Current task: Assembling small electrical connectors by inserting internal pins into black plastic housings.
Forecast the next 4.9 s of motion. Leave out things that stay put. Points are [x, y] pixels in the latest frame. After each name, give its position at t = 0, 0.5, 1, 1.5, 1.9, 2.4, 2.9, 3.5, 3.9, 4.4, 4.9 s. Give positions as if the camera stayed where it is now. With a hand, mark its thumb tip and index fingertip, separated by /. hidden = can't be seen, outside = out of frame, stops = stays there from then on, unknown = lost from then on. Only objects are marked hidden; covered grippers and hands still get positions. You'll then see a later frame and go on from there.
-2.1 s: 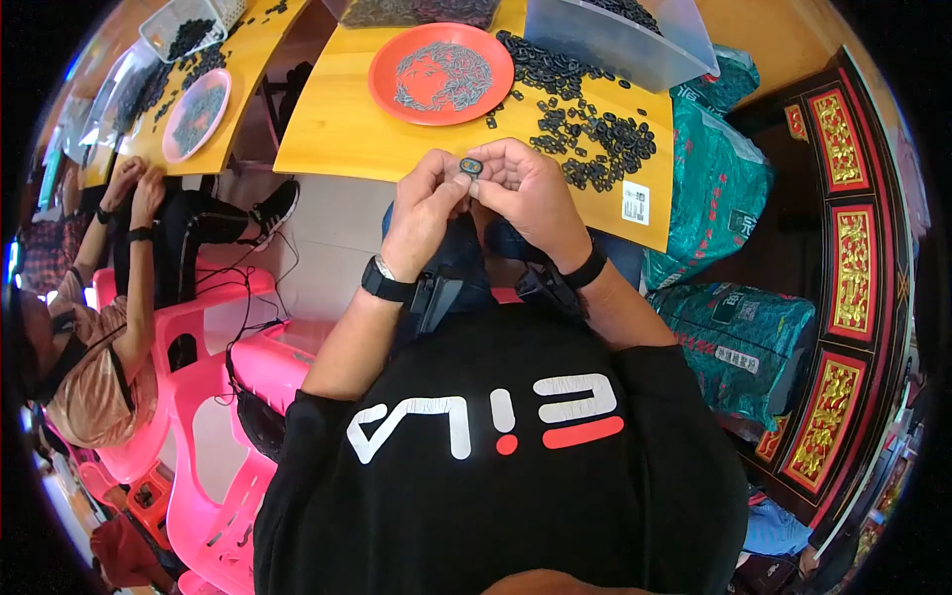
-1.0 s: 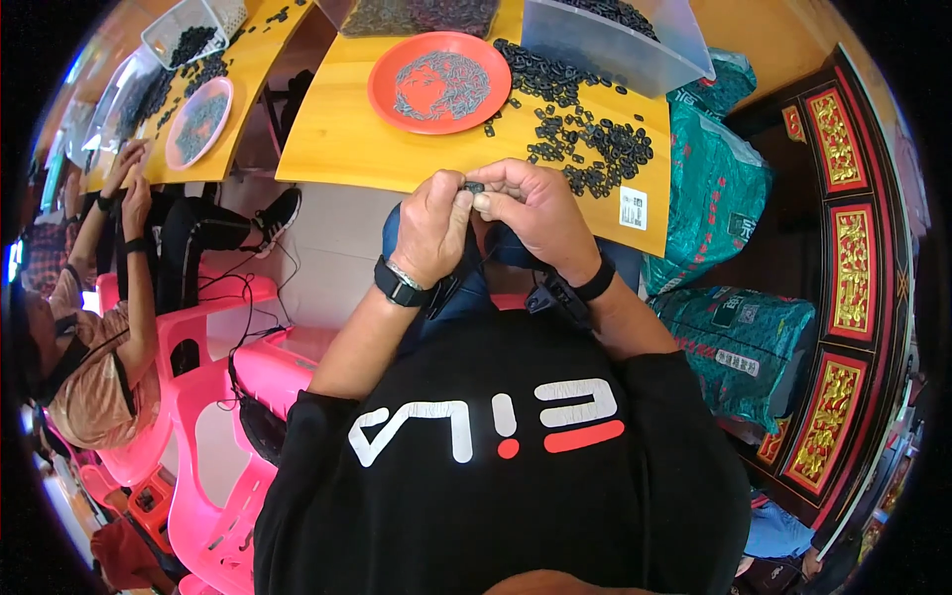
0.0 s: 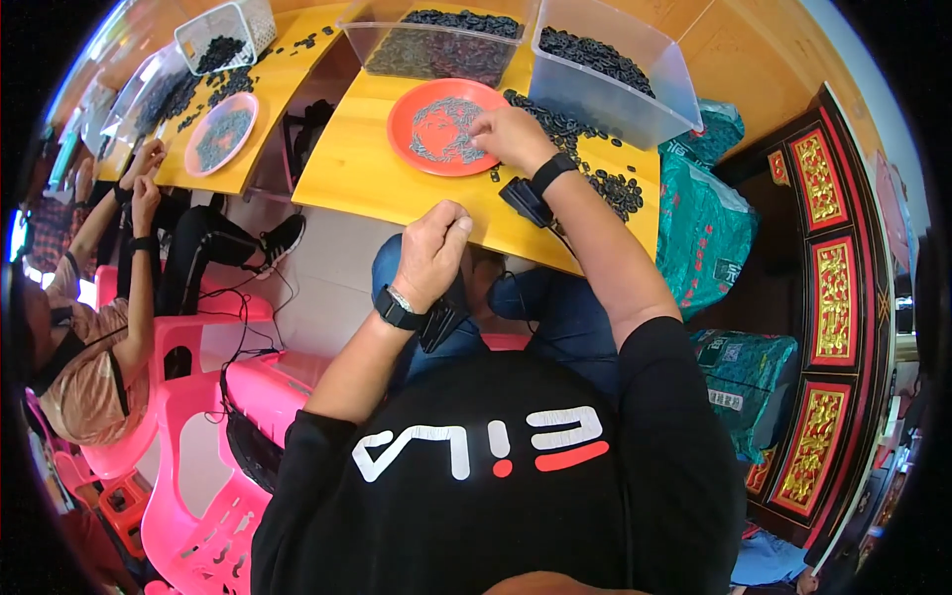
small black connector insert: [494, 176] [495, 171] [495, 167] [505, 158] [474, 118] [469, 118] [483, 127] [363, 113] [372, 112] [422, 108] [449, 114]
left hand: [463, 220]/[461, 222] [408, 93]/[420, 100] [397, 104]/[411, 109] [467, 123]/[475, 132] [474, 128]/[482, 142] [471, 129]/[474, 133] [498, 139]/[504, 149] [364, 117]/[375, 118] [374, 118]/[384, 118] [426, 116]/[431, 123] [456, 127]/[459, 134]
right hand: [477, 145]/[475, 137] [474, 135]/[473, 135] [506, 179]/[512, 174] [521, 166]/[520, 162] [496, 129]/[491, 129] [486, 124]/[484, 127] [506, 135]/[509, 137] [467, 141]/[464, 137] [458, 147]/[461, 145] [461, 102]/[455, 100] [464, 107]/[463, 110]

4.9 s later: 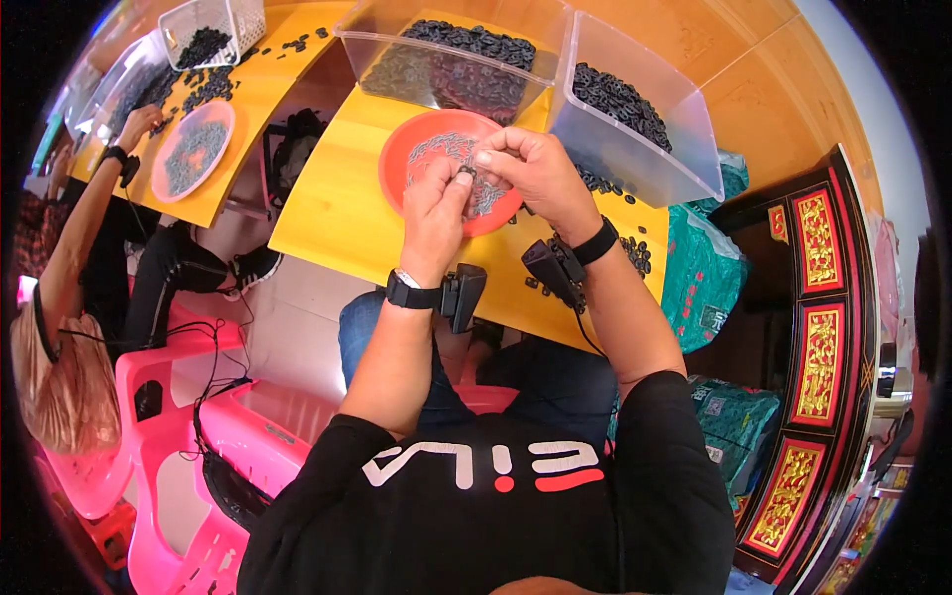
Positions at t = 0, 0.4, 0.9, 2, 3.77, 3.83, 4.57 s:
small black connector insert: [466, 171] [467, 173] [465, 173] [456, 171] [472, 178] [474, 178] [483, 184]
black oval connector housing: hidden hidden hidden hidden [579, 228] [575, 219] [502, 169]
left hand: [466, 178]/[468, 187] [464, 181]/[466, 186] [465, 183]/[467, 187] [452, 173]/[459, 180] [469, 181]/[476, 189] [471, 181]/[477, 189] [481, 186]/[487, 194]
right hand: [480, 156]/[477, 159] [478, 163]/[476, 168] [476, 170]/[475, 174] [604, 226]/[604, 219] [578, 237]/[583, 232] [574, 226]/[575, 220] [514, 170]/[508, 165]

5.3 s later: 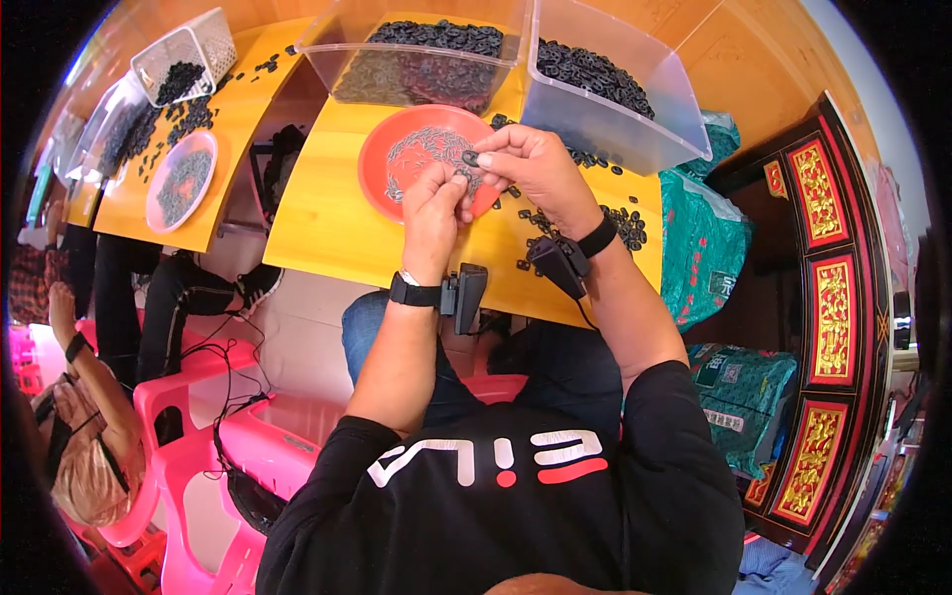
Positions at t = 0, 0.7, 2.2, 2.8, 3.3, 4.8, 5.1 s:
right hand: [483, 157]/[475, 152] [481, 160]/[473, 154] [483, 175]/[469, 160] [483, 171]/[470, 161] [485, 166]/[468, 160] [485, 177]/[466, 166] [481, 195]/[462, 170]

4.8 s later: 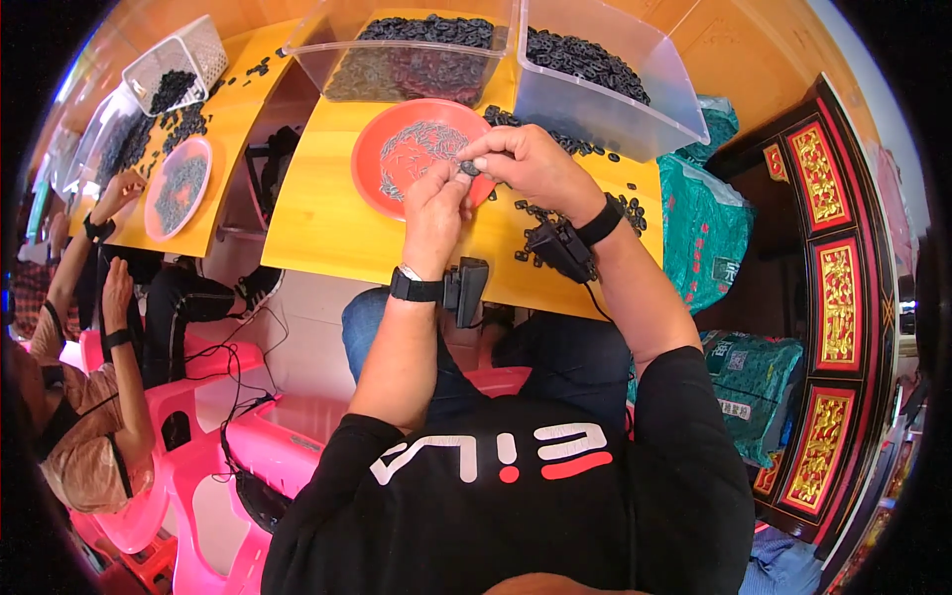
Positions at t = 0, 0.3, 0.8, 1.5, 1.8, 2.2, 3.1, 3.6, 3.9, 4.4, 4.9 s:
black oval connector housing: [469, 167] [465, 167] [486, 174] [556, 239] [573, 329] [557, 408] [540, 410] [549, 426] [546, 436] [537, 448] [538, 446]
left hand: [463, 176]/[470, 187] [456, 173]/[468, 182] [476, 181]/[476, 178] [547, 247]/[540, 254] [559, 338]/[557, 339] [544, 412]/[543, 409] [530, 429]/[528, 413] [541, 438]/[526, 405] [543, 452]/[532, 411] [529, 455]/[524, 426] [532, 459]/[527, 426]
right hand: [480, 168]/[460, 158] [476, 187]/[456, 162] [499, 188]/[479, 159] [568, 264]/[552, 224] [588, 346]/[566, 318] [569, 426]/[556, 395] [554, 420]/[544, 393] [571, 446]/[555, 419] [562, 454]/[556, 428] [557, 461]/[551, 450] [558, 461]/[545, 446]

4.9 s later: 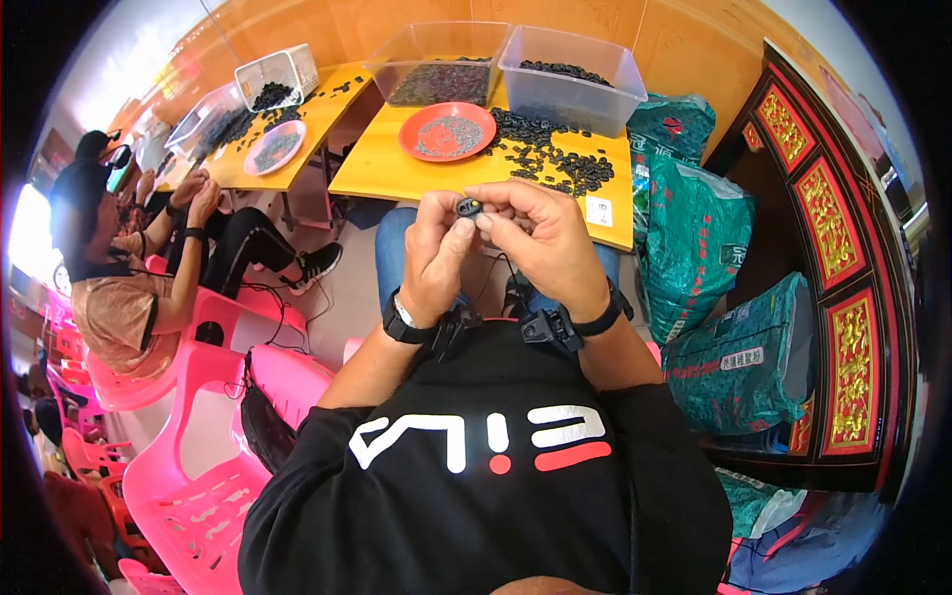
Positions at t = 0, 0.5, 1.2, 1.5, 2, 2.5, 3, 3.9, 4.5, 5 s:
black oval connector housing: [469, 207] [453, 201] [464, 207] [467, 213] [468, 216] [467, 217] [469, 214] [471, 219] [485, 173] hidden
left hand: [465, 220]/[466, 205] [444, 205]/[453, 210] [453, 214]/[464, 225] [456, 218]/[461, 234] [455, 221]/[458, 236] [455, 221]/[457, 236] [459, 223]/[461, 235] [477, 230]/[472, 220] [452, 200]/[457, 212] [444, 205]/[448, 215]
right hand: [485, 221]/[470, 199] [478, 224]/[466, 201] [481, 222]/[467, 194] [483, 223]/[469, 201] [484, 221]/[468, 206] [480, 227]/[466, 204] [480, 224]/[467, 203] [482, 221]/[471, 208] [489, 168]/[486, 162] [481, 74]/[483, 77]

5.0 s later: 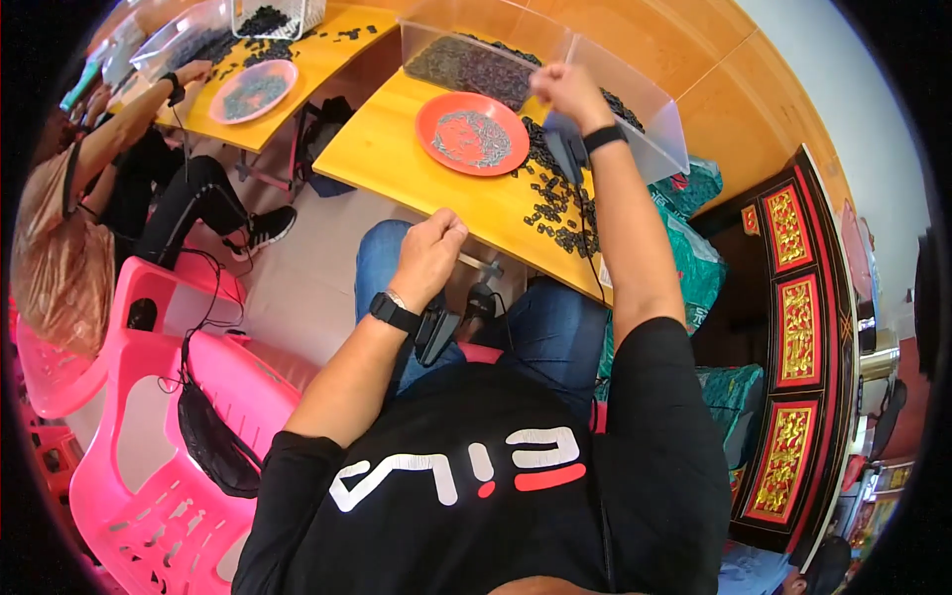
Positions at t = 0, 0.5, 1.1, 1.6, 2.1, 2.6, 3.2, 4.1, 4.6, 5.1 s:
red plastic plate of pins: [472, 134] [478, 135] [446, 163] stops
small black connector insert: hidden hidden hidden [514, 166] [516, 170] [452, 216] [453, 224] [467, 234] [466, 231] [458, 222]
left hand: [462, 228]/[460, 237] [479, 242]/[470, 249] [479, 245]/[471, 253] [475, 248]/[466, 254] [467, 240]/[463, 244] [449, 223]/[454, 230] [446, 226]/[448, 233] [460, 238]/[456, 243] [456, 235]/[454, 242] [453, 225]/[455, 231]
right hand: [540, 81]/[540, 84] [522, 150]/[531, 151] [512, 159]/[516, 149] [520, 176]/[525, 172] [518, 177]/[515, 172] [463, 215]/[454, 210] [466, 204]/[459, 201] [476, 157]/[477, 153] [458, 163]/[464, 161] [472, 137]/[470, 135]

